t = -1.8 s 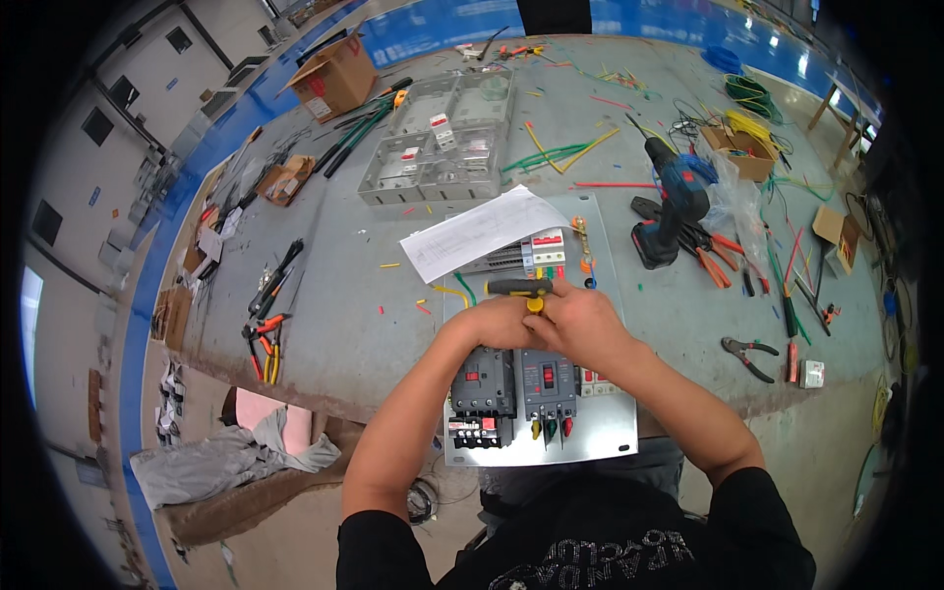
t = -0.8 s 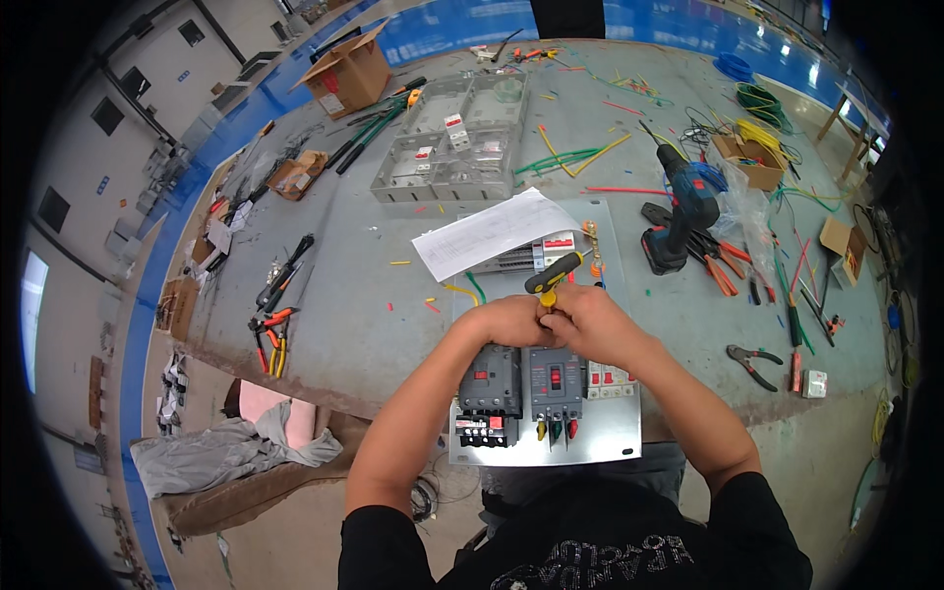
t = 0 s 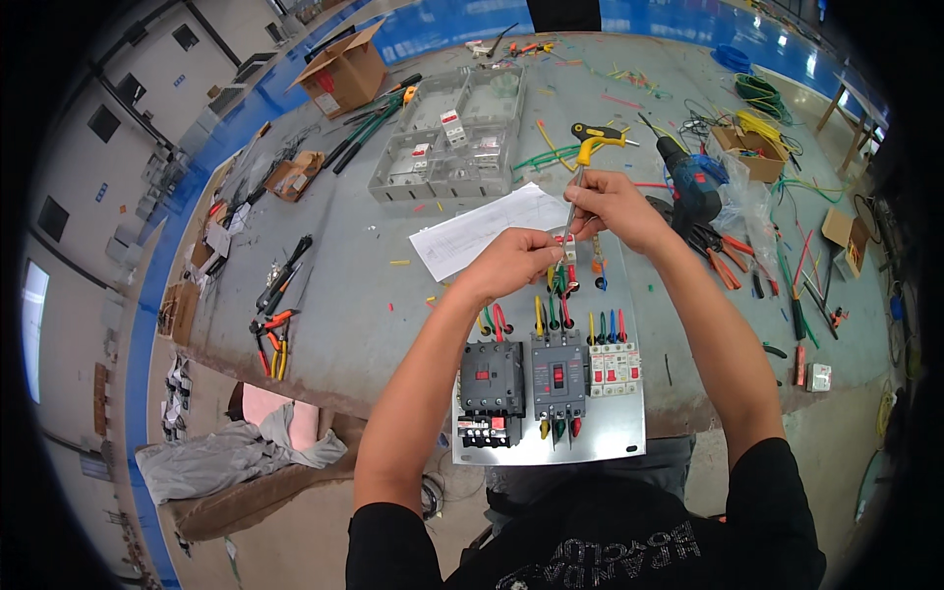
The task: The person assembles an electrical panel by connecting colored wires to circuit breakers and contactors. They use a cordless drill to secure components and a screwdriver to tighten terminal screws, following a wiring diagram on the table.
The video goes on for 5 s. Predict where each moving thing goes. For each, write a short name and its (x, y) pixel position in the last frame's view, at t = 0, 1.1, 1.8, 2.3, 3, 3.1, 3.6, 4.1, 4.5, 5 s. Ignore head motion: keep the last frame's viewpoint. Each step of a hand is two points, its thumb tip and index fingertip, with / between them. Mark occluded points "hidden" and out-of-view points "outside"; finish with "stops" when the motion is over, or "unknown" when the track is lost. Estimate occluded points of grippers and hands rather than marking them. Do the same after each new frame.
black and yellow T-handle hex wrench: (587, 149) (587, 258) (614, 307) (604, 289) (578, 288) (576, 286) (567, 308) (579, 313) (577, 304) (582, 304)
left hand: (559, 252)/(556, 267) (548, 312)/(559, 306) (565, 324)/(564, 309) (559, 325)/(567, 313) (559, 312)/(557, 296) stops
right hand: (568, 188)/(574, 203) (566, 302)/(569, 293) (576, 337)/(575, 321) (569, 330)/(565, 317) (560, 324)/(555, 310) (558, 322)/(554, 308) (558, 337)/(554, 319) (564, 338)/(562, 322) (557, 339)/(558, 326) (555, 336)/(558, 321)

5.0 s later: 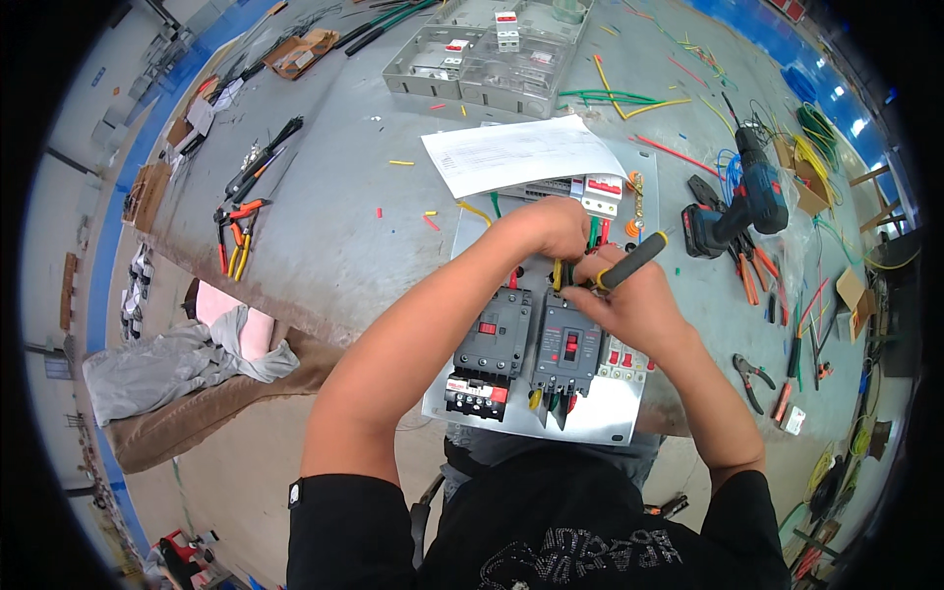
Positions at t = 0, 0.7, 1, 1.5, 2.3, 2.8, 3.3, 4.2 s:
black and yellow T-handle hex wrench: (617, 271) (632, 282) (605, 268) (614, 279) (615, 275) (617, 261) (613, 284) (590, 264)
left hand: (573, 266)/(572, 251) (577, 266)/(575, 252) (578, 262)/(573, 249) (580, 264)/(578, 251) (578, 264)/(564, 252) (585, 265)/(579, 253) (589, 264)/(595, 248) (582, 291)/(579, 286)
right hand: (576, 299)/(583, 281) (581, 306)/(590, 289) (574, 309)/(596, 291) (586, 302)/(594, 287) (581, 313)/(587, 289) (644, 301)/(616, 234) (582, 259)/(580, 251) (622, 258)/(622, 218)

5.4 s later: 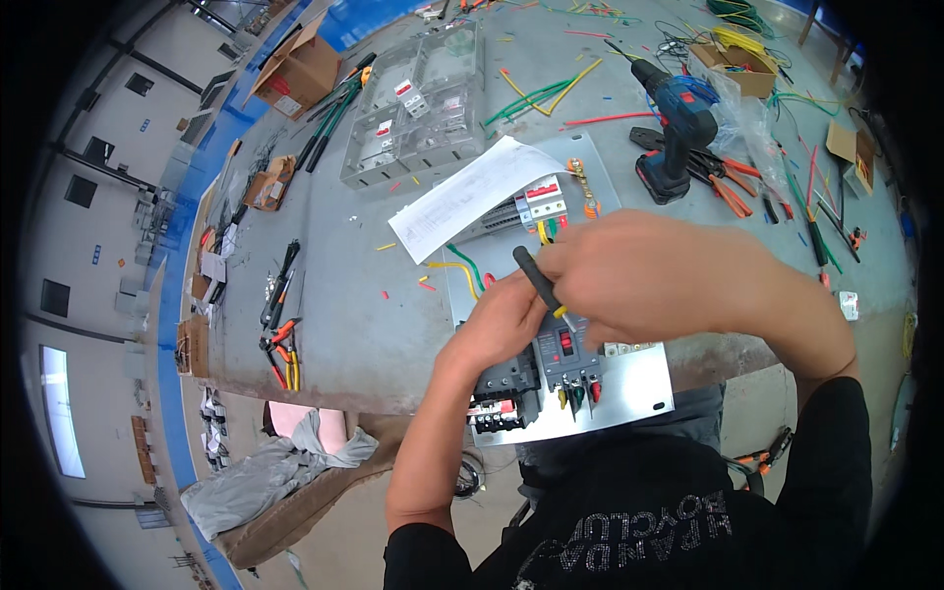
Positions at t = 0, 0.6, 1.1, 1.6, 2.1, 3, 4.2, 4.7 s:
black and yellow T-handle hex wrench: (540, 285) (540, 278) (529, 235) (545, 271) (542, 269) (550, 295) (536, 295) (522, 286)
left hand: (551, 298)/(558, 283) (551, 296)/(555, 283) (539, 259)/(545, 239) (564, 258)/(562, 243) (565, 259)/(570, 244) (560, 255)/(564, 240) (585, 292)/(579, 260) (561, 299)/(566, 278)
right hand: (599, 334)/(594, 297) (486, 261)/(491, 251) (492, 236)/(504, 227) (569, 305)/(530, 258) (514, 264)/(529, 277) (512, 270)/(527, 254) (539, 320)/(525, 296) (531, 323)/(500, 321)

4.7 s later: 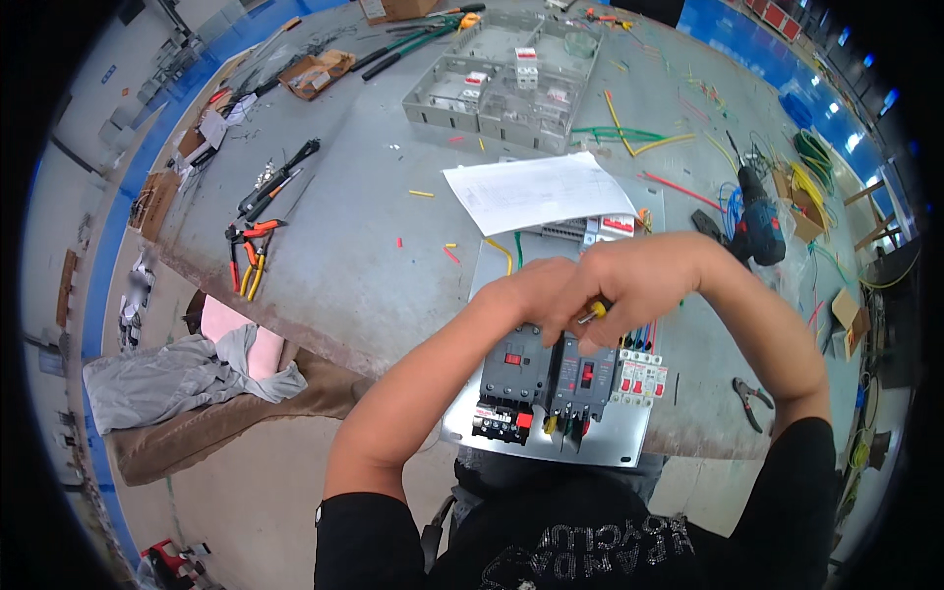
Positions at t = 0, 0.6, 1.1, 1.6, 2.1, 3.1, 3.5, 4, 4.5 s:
black and yellow T-handle hex wrench: (593, 311) (562, 291) (628, 303) (737, 395) (696, 401) (697, 398) (696, 398) (730, 358) (613, 313)
short red wire: hidden hidden (597, 300) (597, 300) (582, 296) (574, 296) (577, 295) (603, 301) hidden
left hand: (579, 328)/(590, 310) (569, 313)/(575, 295) (573, 285)/(564, 276) (574, 295)/(548, 282) (560, 299)/(537, 295) (561, 303)/(536, 305) (564, 300)/(537, 301) (589, 285)/(583, 277) (622, 336)/(625, 317)
right hand: (589, 351)/(552, 335) (544, 316)/(528, 281) (584, 291)/(574, 282) (769, 370)/(754, 364) (734, 387)/(719, 381) (734, 383)/(720, 381) (731, 379)/(718, 373) (752, 326)/(730, 322) (619, 297)/(606, 299)

